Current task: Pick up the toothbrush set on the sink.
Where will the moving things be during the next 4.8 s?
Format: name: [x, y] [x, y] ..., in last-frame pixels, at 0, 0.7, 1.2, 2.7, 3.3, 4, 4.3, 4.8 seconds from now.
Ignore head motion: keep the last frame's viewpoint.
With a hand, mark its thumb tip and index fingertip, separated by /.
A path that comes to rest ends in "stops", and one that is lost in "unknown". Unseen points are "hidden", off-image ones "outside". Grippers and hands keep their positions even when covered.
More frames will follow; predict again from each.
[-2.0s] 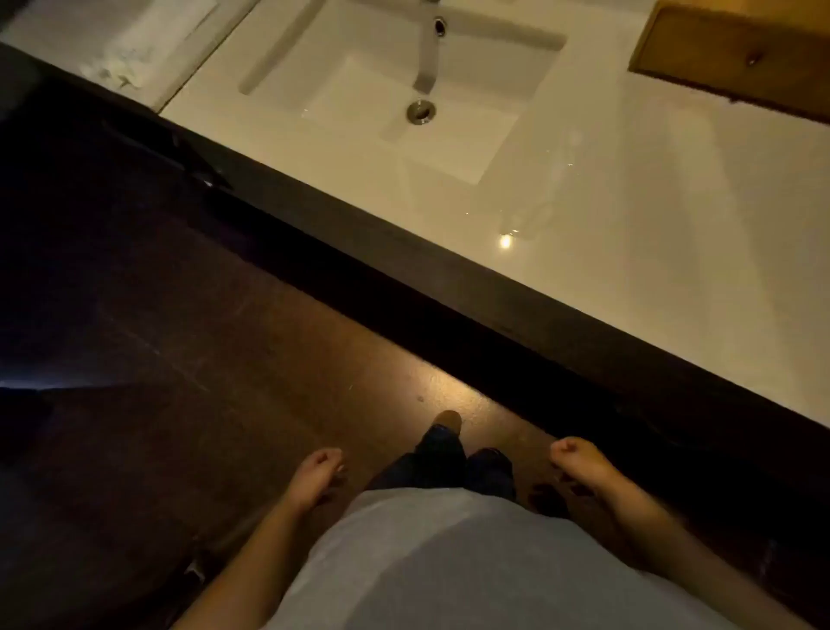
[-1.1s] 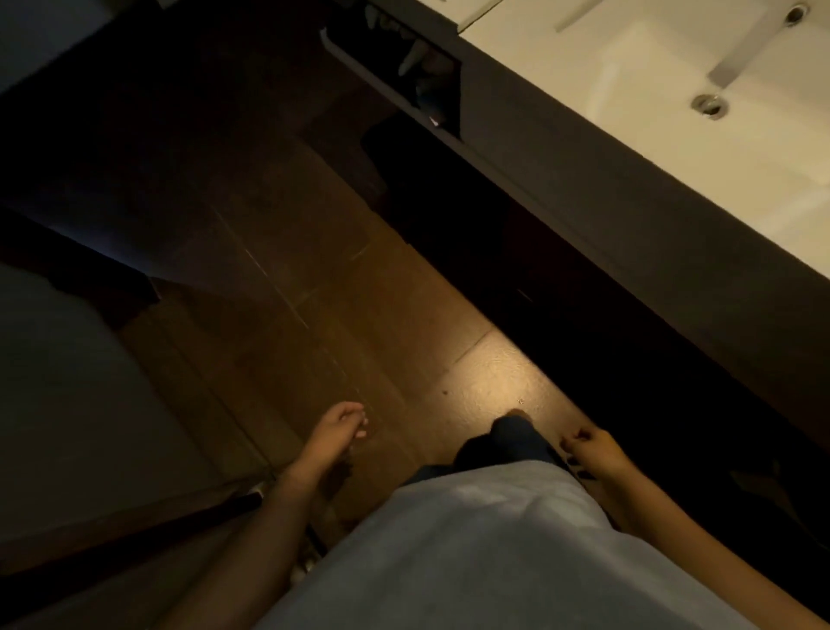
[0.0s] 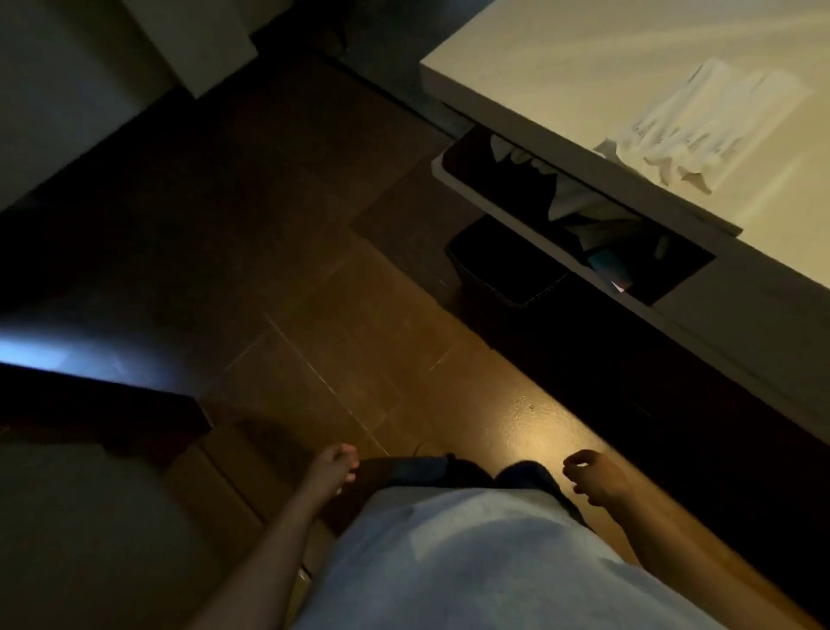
white toothbrush packet: [750, 130] [750, 130] [750, 130] [709, 147] [728, 150] [794, 204] [774, 412] outside
white toothbrush packet: [690, 120] [690, 120] [690, 120] [684, 131] [697, 131] [721, 157] [706, 285] [680, 460]
white toothbrush packet: [720, 130] [720, 130] [720, 130] [692, 143] [703, 147] [766, 191] [736, 389] hidden
white toothbrush packet: [661, 114] [661, 114] [661, 114] [670, 123] [685, 123] [699, 148] hidden hidden
left hand: [352, 456]/[356, 453] [423, 303]/[423, 309] [516, 239]/[523, 240] [702, 137]/[690, 116] [707, 139]/[707, 139] [703, 162]/[714, 156] [692, 276]/[694, 277] [676, 440]/[678, 443]
right hand: [566, 468]/[566, 465] [592, 352]/[590, 352] [629, 274]/[628, 266] [704, 144]/[714, 132] [733, 128]/[729, 133] [777, 191]/[789, 199] [750, 397]/[768, 401] outside

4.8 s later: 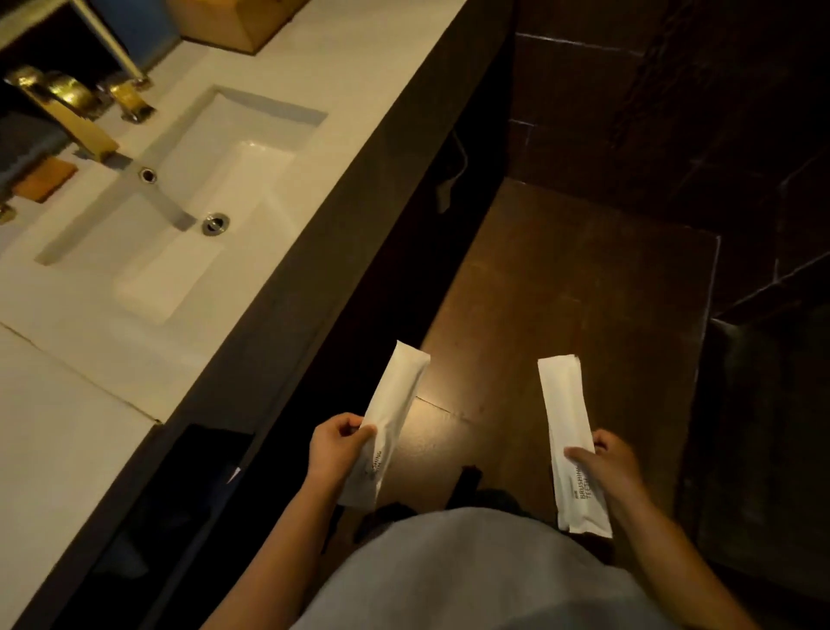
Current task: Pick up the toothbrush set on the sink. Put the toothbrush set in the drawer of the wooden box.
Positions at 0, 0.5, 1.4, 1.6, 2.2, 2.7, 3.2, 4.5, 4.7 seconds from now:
white toothbrush packet: [572, 443] [620, 324] [686, 177] [660, 135] [597, 109] outside outside outside outside
white toothbrush packet: [386, 423] [435, 342] [536, 189] [540, 192] [510, 142] [481, 17] outside outside outside
left hand: [372, 427]/[373, 431] [427, 338]/[430, 339] [536, 176]/[536, 175] [540, 180]/[539, 180] [509, 135]/[510, 128] [477, 8]/[482, 3] outside outside outside
right hand: [562, 451]/[570, 446] [614, 329]/[631, 326] [687, 178]/[699, 167] [664, 136]/[679, 116] [603, 103]/[607, 97] outside outside outside outside

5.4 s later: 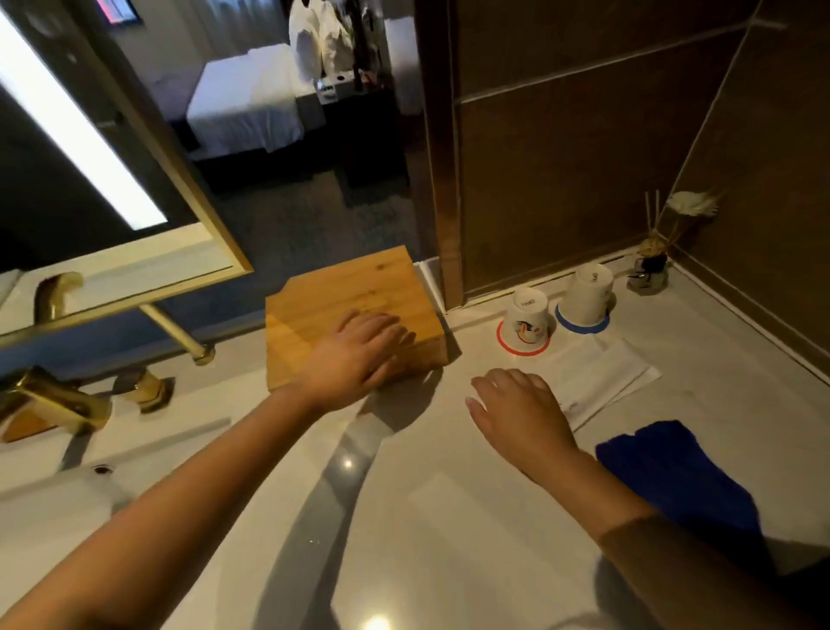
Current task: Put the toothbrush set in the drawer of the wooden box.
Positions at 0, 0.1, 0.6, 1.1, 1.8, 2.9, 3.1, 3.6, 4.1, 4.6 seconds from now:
white toothbrush packet: [599, 383] [599, 383] [599, 383] [599, 383] [599, 383] [591, 392] [588, 394] [579, 394] [544, 330] [375, 394]
wooden box drawer: [379, 369] [379, 369] [362, 377] [366, 374] [377, 418] stops
left hand: [396, 355]/[400, 331] [349, 328]/[352, 303] [342, 330]/[341, 300] stops
right hand: [466, 396]/[469, 376] [427, 397]/[433, 385] [366, 371]/[364, 391] [363, 377]/[359, 388] [386, 464]/[382, 474] [592, 445]/[564, 403] [593, 451]/[568, 421] [569, 425]/[548, 398] [533, 327]/[528, 313] [320, 423]/[324, 426]

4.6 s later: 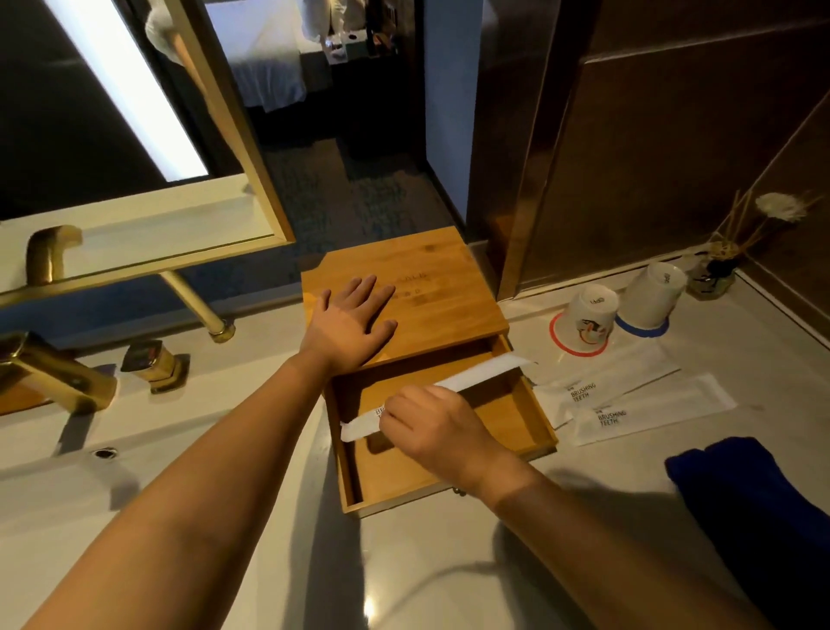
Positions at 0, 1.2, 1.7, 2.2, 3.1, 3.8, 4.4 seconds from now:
white toothbrush packet: [438, 392] [413, 375] [410, 366] [416, 363] stops
white toothbrush packet: [607, 381] [607, 381] [607, 381] [607, 381] [618, 393] [437, 420] [433, 409]
right hand: [386, 425]/[387, 428] [394, 417]/[392, 380] [396, 400]/[392, 369] [573, 394]/[566, 379] [624, 413]/[615, 399] [438, 444]/[428, 408] [404, 446]/[407, 402]

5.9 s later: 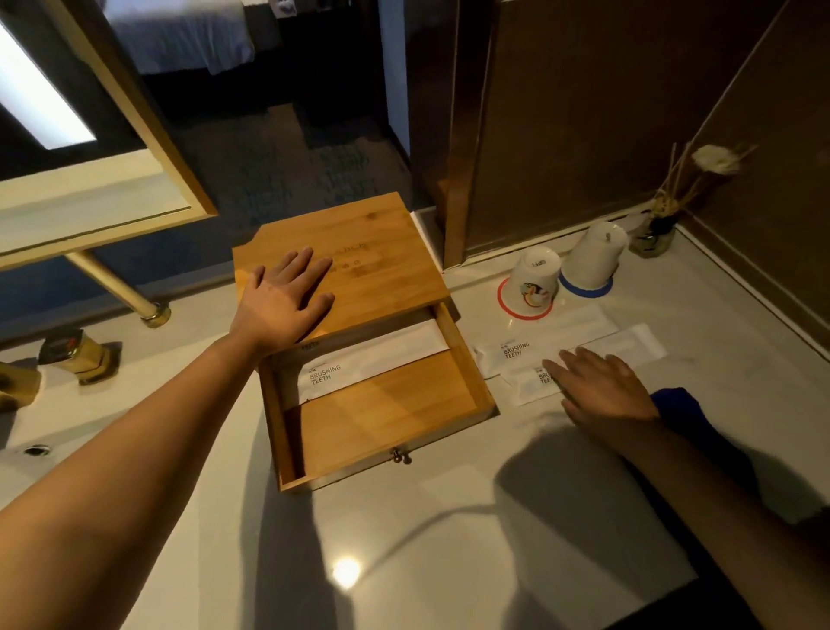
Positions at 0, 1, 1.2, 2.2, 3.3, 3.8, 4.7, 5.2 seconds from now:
white toothbrush packet: [586, 364] [381, 358] [367, 379] [379, 387] stops
white toothbrush packet: [545, 340] [545, 340] [545, 340] [545, 340] [549, 347] [553, 342] [385, 403] [376, 419]
right hand: [557, 394]/[541, 348] [360, 379]/[366, 365] [351, 407]/[350, 405] [335, 437]/[347, 399] [525, 366]/[515, 339] [539, 363]/[544, 351] [379, 443]/[355, 424] [386, 479]/[386, 447]

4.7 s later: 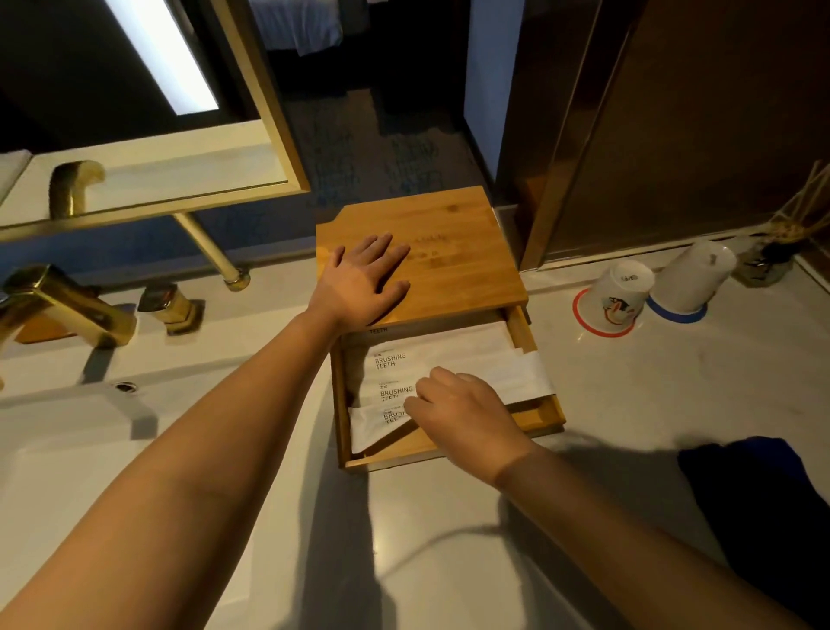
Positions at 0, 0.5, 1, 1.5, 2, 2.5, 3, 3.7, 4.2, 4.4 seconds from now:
white toothbrush packet: [451, 400] [442, 415] [436, 418] [440, 420] [436, 411] [436, 411] [436, 411] hidden hidden hidden
wooden box drawer: [446, 390] [446, 390] [446, 390] [446, 390] [444, 391] [441, 380] [433, 355] [427, 329] [434, 340] [434, 340]
left hand: [405, 276]/[405, 241] [406, 276]/[406, 241] [404, 276]/[404, 240] [405, 276]/[405, 240] [405, 276]/[405, 240] [404, 277]/[404, 241] [404, 277]/[404, 240] [404, 277]/[404, 242] [437, 298]/[421, 271] [518, 442]/[496, 394]
right hand: [438, 439]/[417, 415] [443, 476]/[446, 444] [423, 438]/[420, 414] [422, 447]/[425, 423] [457, 448]/[442, 466] [439, 437]/[430, 456] [432, 380]/[420, 399] [423, 333]/[412, 353] [509, 397]/[504, 384] [592, 452]/[585, 414]

